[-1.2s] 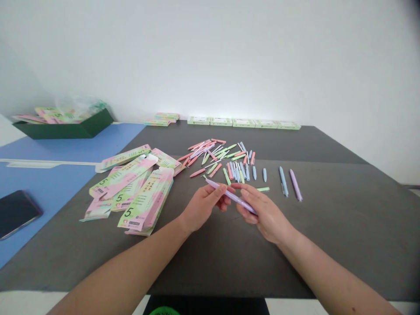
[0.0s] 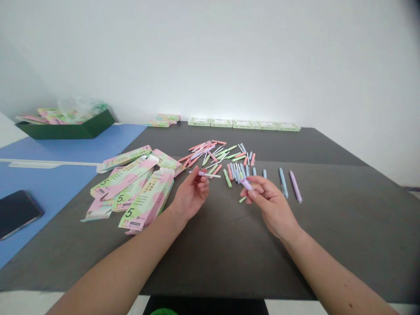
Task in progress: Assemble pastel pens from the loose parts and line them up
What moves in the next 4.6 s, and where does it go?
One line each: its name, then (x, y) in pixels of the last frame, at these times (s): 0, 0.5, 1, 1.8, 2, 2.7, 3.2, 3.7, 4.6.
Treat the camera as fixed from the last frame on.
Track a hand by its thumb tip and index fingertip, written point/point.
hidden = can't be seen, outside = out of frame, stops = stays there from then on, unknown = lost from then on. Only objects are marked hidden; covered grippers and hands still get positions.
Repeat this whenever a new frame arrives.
purple pen barrel: (247, 186) (279, 214) (283, 216) (240, 200) (247, 202) (247, 188) (245, 189) (246, 189) (244, 192)
purple pen tip section: (197, 172) (204, 175) (203, 175) (201, 176) (201, 177) (200, 180) (206, 197) (209, 197) (216, 198)
white ink refill: (212, 176) (219, 181) (220, 182) (216, 180) (217, 181) (216, 188) (206, 220) (213, 221) (213, 221)
small purple clicker piece: hidden hidden hidden hidden hidden (220, 207) (220, 207) (222, 208) (227, 189)
left hand: (200, 168)/(205, 172) (204, 171)/(211, 175) (205, 172)/(212, 176) (204, 172)/(210, 176) (205, 173)/(210, 176) (208, 177)/(212, 182) (213, 203)/(207, 204) (224, 210)/(223, 210) (225, 190)/(226, 193)
right hand: (248, 193)/(245, 184) (269, 216)/(267, 208) (273, 219)/(278, 209) (244, 201)/(237, 198) (251, 202)/(246, 203) (249, 191)/(242, 188) (246, 193)/(240, 187) (246, 192)/(240, 186) (242, 195)/(236, 189)

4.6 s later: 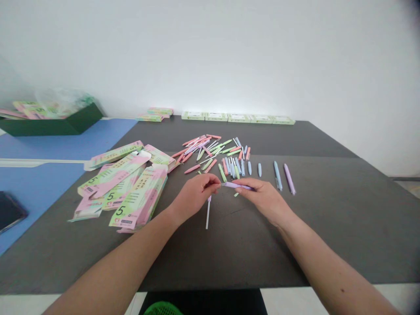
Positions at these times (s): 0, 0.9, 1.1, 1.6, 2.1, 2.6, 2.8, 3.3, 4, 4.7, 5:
purple pen barrel: (239, 186) (229, 186) (233, 183) (237, 185) (227, 194) (220, 199) (223, 199) (226, 195) (221, 192) (235, 200) (234, 200)
purple pen tip section: (210, 196) (210, 196) (210, 196) (208, 184) (201, 174) (203, 174) (206, 172) (200, 169) (188, 159) (193, 193) (200, 195)
white ink refill: (208, 215) (208, 215) (208, 215) (197, 212) (212, 200) (210, 185) (213, 183) (215, 189) (206, 177) (205, 193) hidden
left hand: (220, 185)/(221, 188) (208, 179)/(215, 168) (204, 184)/(203, 187) (210, 189)/(206, 194) (206, 175)/(205, 182) (208, 175)/(208, 180) (214, 176)/(215, 182) (209, 171)/(209, 176) (199, 163)/(201, 166) (212, 203)/(212, 192) (218, 204)/(217, 196)
right hand: (237, 189)/(231, 183) (230, 191)/(226, 183) (233, 186)/(229, 181) (237, 181)/(231, 180) (225, 191)/(221, 192) (219, 201)/(215, 201) (220, 197)/(216, 198) (224, 194)/(218, 191) (222, 197)/(219, 194) (230, 203)/(231, 197) (230, 202)/(229, 196)

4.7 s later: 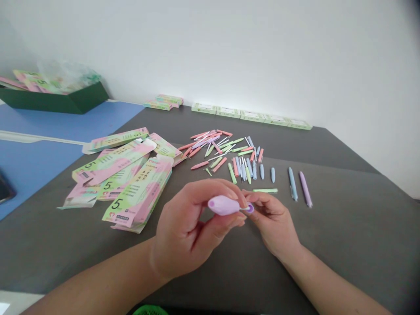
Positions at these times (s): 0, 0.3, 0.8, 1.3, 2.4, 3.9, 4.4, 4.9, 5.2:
purple pen barrel: (250, 208) (249, 207) (247, 203) (248, 204) hidden (250, 206) (248, 204) (249, 199) (250, 198)
purple pen tip section: (223, 206) (234, 211) (238, 212) (243, 211) (242, 222) (240, 223) (236, 202) (226, 177) (225, 179)
left hand: (237, 216)/(241, 203) (241, 217)/(245, 207) (240, 216)/(246, 207) (243, 217)/(251, 208) (245, 227)/(252, 217) (240, 227)/(249, 216) (239, 213)/(244, 203) (235, 187)/(236, 183) (237, 187)/(237, 186)
right hand: (244, 210)/(245, 203) (243, 209)/(243, 202) (242, 207)/(242, 201) (244, 207)/(243, 201) (246, 211)/(246, 205) (245, 210)/(247, 204) (243, 208)/(243, 203) (247, 202)/(242, 198) (248, 199)/(242, 200)

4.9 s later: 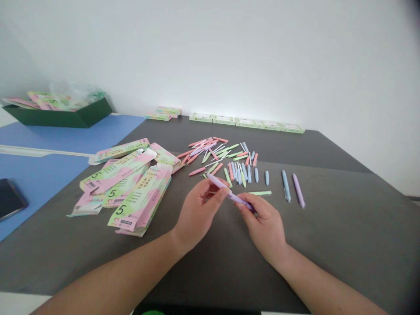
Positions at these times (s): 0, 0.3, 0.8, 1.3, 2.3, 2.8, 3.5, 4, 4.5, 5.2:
purple pen barrel: (241, 201) (245, 201) (242, 203) (243, 204) (246, 197) (258, 216) (242, 198) (240, 201) (237, 198) (229, 207)
purple pen tip section: (217, 182) (216, 183) (216, 182) (218, 184) (189, 163) (198, 168) (198, 167) (214, 181) (211, 177) (204, 172)
white ink refill: hidden hidden hidden hidden (212, 173) (222, 182) (223, 182) (223, 185) (224, 188) (219, 188)
left hand: (227, 190)/(229, 187) (229, 190)/(230, 190) (228, 188)/(228, 191) (229, 190)/(230, 192) (203, 165)/(206, 168) (209, 171)/(214, 173) (211, 171)/(215, 173) (227, 187)/(229, 188) (223, 182)/(225, 185) (214, 176)/(215, 180)
right hand: (240, 204)/(236, 201) (241, 202)/(236, 202) (238, 203)/(233, 201) (238, 203)/(232, 200) (239, 201)/(237, 196) (244, 215)/(250, 212) (237, 201)/(233, 197) (236, 202)/(232, 198) (233, 199)/(228, 199) (232, 202)/(229, 200)

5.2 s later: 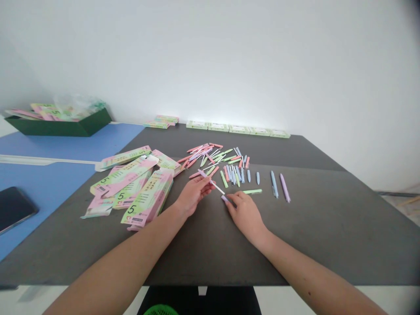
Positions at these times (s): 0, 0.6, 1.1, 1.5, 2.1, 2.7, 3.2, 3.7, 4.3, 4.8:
purple pen barrel: (226, 200) (230, 204) (234, 207) stops
purple pen tip section: (203, 174) (197, 171) (194, 172) (195, 171) (213, 176) (223, 194) (218, 187) (206, 174) (203, 173) (207, 176)
white ink refill: (217, 187) (215, 189) (223, 188) (219, 192) (249, 177) (240, 187) (251, 180) (237, 183) (235, 186) (231, 188)
left hand: (213, 178)/(214, 181) (207, 173)/(208, 175) (206, 175)/(206, 173) (209, 171)/(211, 176) (220, 181)/(222, 188) (233, 201)/(223, 208) (232, 196)/(228, 193) (217, 178)/(215, 182) (214, 176)/(213, 178) (219, 181)/(217, 182)
right hand: (228, 200)/(226, 198) (221, 199)/(223, 210) (226, 197)/(223, 205) (222, 202)/(221, 211) (243, 186)/(236, 192) (229, 198)/(226, 199) (237, 189)/(236, 196) (242, 192)/(235, 186) (243, 193)/(235, 189) (238, 194)/(230, 191)

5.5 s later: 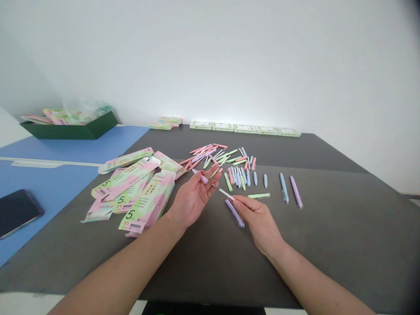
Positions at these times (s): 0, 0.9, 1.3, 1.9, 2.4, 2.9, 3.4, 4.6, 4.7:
purple pen barrel: (235, 214) (235, 213) (235, 213) (236, 197) (231, 201) (233, 201) (230, 201) (243, 206) (248, 202)
purple pen tip section: (200, 176) (219, 188) (205, 180) (195, 172) (208, 179) (210, 182) (211, 182) (203, 180) (209, 184)
white ink refill: (227, 194) (230, 202) (221, 189) (215, 183) (221, 191) hidden hidden (218, 190) (226, 199)
left hand: (203, 172)/(207, 174) (230, 191)/(229, 196) (213, 179)/(215, 183) (206, 172)/(208, 176) (219, 181)/(218, 181) (223, 185)/(222, 189) (224, 185)/(223, 190) (211, 178)/(213, 182) (220, 184)/(220, 190)
right hand: (234, 202)/(227, 198) (227, 203)/(228, 209) (232, 203)/(233, 205) (236, 204)/(234, 201) (235, 206)/(230, 202) (234, 204)/(229, 201) (233, 205)/(228, 203) (241, 208)/(235, 199) (243, 204)/(238, 199)

